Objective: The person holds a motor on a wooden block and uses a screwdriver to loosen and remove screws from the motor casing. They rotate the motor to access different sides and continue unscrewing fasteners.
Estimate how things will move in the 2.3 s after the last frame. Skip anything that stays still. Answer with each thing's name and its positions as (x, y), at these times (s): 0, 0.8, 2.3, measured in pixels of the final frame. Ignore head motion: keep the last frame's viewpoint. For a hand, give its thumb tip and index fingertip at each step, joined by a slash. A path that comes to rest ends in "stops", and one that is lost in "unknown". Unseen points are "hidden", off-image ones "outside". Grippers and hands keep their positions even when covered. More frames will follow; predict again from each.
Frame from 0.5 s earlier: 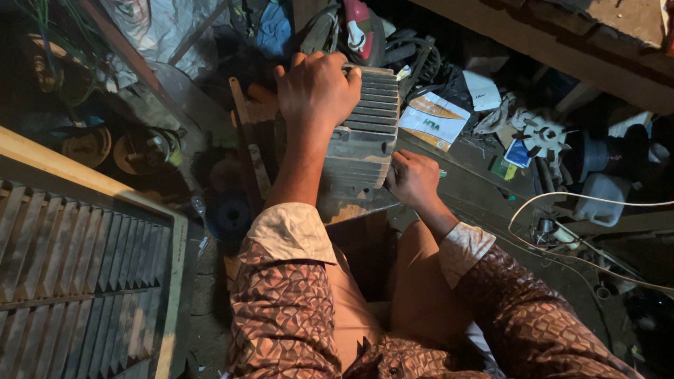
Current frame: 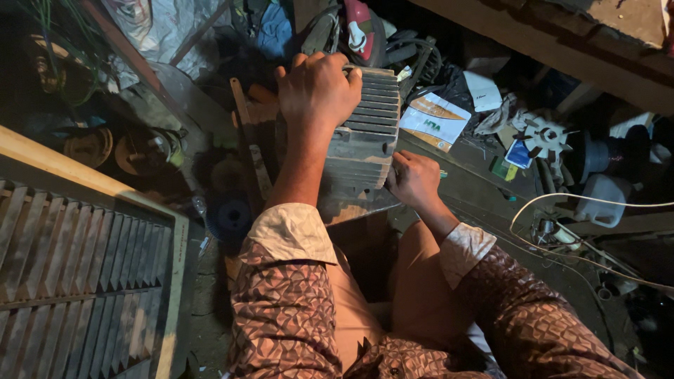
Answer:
green-handled screwdriver: (440, 174) (440, 174) (434, 195)
left hand: (355, 70)/(340, 67) (356, 71)/(342, 69) (351, 103)/(332, 87)
right hand: (387, 166)/(391, 162) (386, 166)/(392, 165) (384, 205)/(384, 188)

